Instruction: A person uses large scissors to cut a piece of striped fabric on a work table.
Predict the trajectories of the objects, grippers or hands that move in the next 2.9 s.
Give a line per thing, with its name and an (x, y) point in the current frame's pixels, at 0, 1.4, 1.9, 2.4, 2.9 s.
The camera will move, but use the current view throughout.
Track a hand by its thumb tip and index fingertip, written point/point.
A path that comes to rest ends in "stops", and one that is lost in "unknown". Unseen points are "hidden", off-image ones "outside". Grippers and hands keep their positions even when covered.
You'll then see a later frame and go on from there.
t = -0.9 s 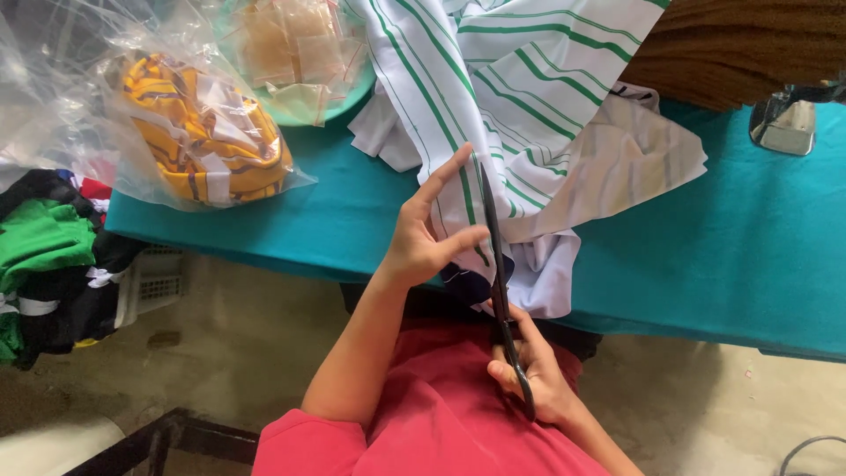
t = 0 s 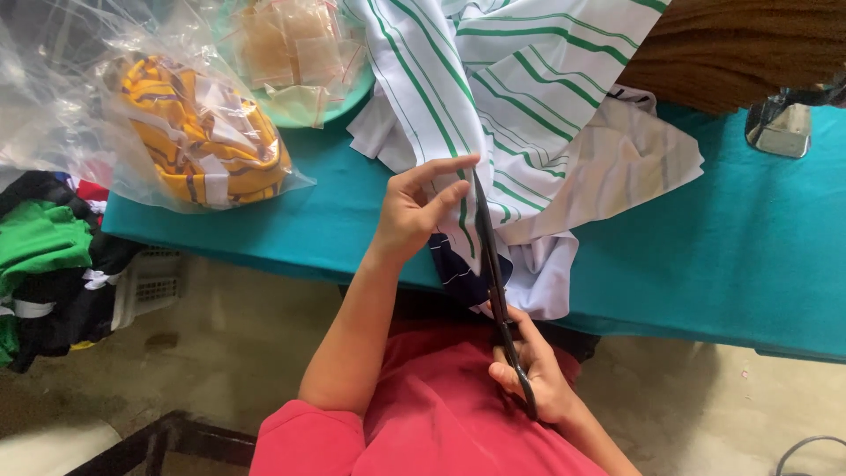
left hand: (466, 188)/(473, 162) (485, 220)/(474, 145) (490, 235)/(471, 145) (489, 240)/(471, 149) (475, 201)/(476, 154)

